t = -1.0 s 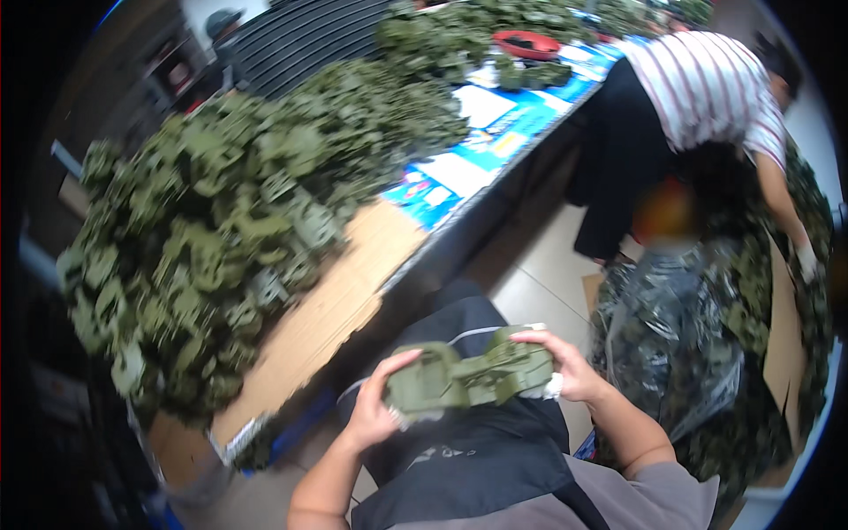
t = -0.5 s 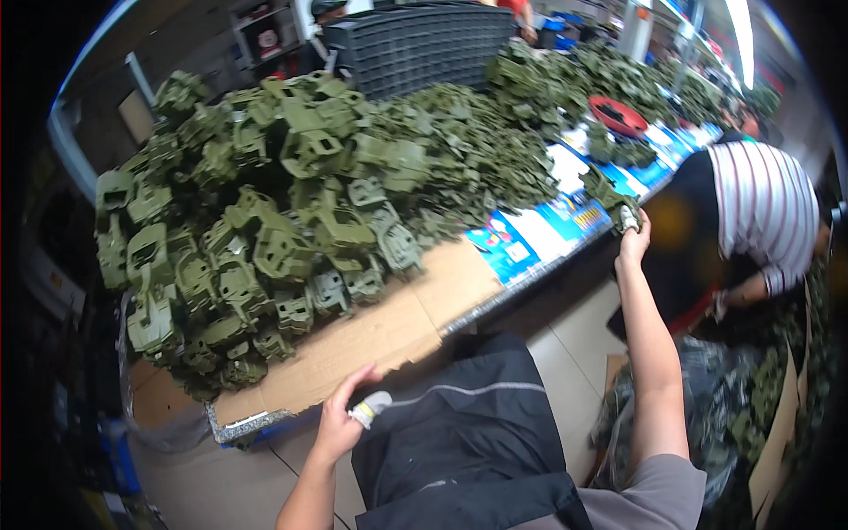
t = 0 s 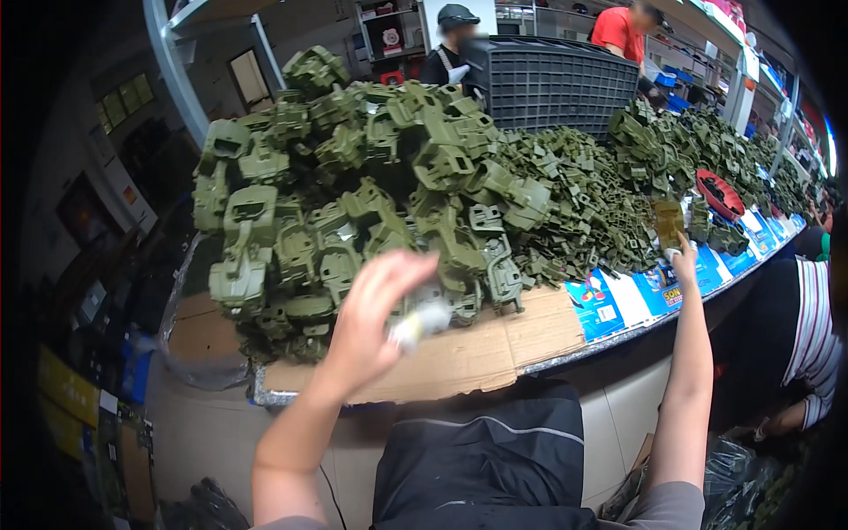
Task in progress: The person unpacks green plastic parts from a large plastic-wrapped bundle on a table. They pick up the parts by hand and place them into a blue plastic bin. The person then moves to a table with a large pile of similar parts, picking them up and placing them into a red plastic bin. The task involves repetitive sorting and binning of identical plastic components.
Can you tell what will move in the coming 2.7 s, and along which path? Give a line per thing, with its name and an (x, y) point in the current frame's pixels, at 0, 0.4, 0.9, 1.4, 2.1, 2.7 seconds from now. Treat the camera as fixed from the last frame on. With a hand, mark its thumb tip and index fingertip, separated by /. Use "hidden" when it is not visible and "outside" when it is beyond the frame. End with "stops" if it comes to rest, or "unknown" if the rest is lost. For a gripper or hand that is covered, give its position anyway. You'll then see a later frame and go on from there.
green plastic toy vehicle body: (669, 225) (691, 229) stops
green plastic toy vehicle body: (314, 72) (300, 70) (441, 39) (550, 428) (502, 431) (464, 422)
green plastic molded shell: hidden hidden hidden (574, 416) (521, 425) (580, 333)
left hand: (437, 321)/(429, 266) (352, 71)/(323, 29) (412, 74)/(378, 42) (517, 498)/(510, 417) (496, 467)/(492, 418) (463, 430)/(474, 410)
right hand: (673, 255)/(675, 231) (668, 320)/(673, 304) (649, 438)/(658, 402) (547, 469)/(583, 430) (521, 480)/(567, 437) (591, 380)/(607, 329)

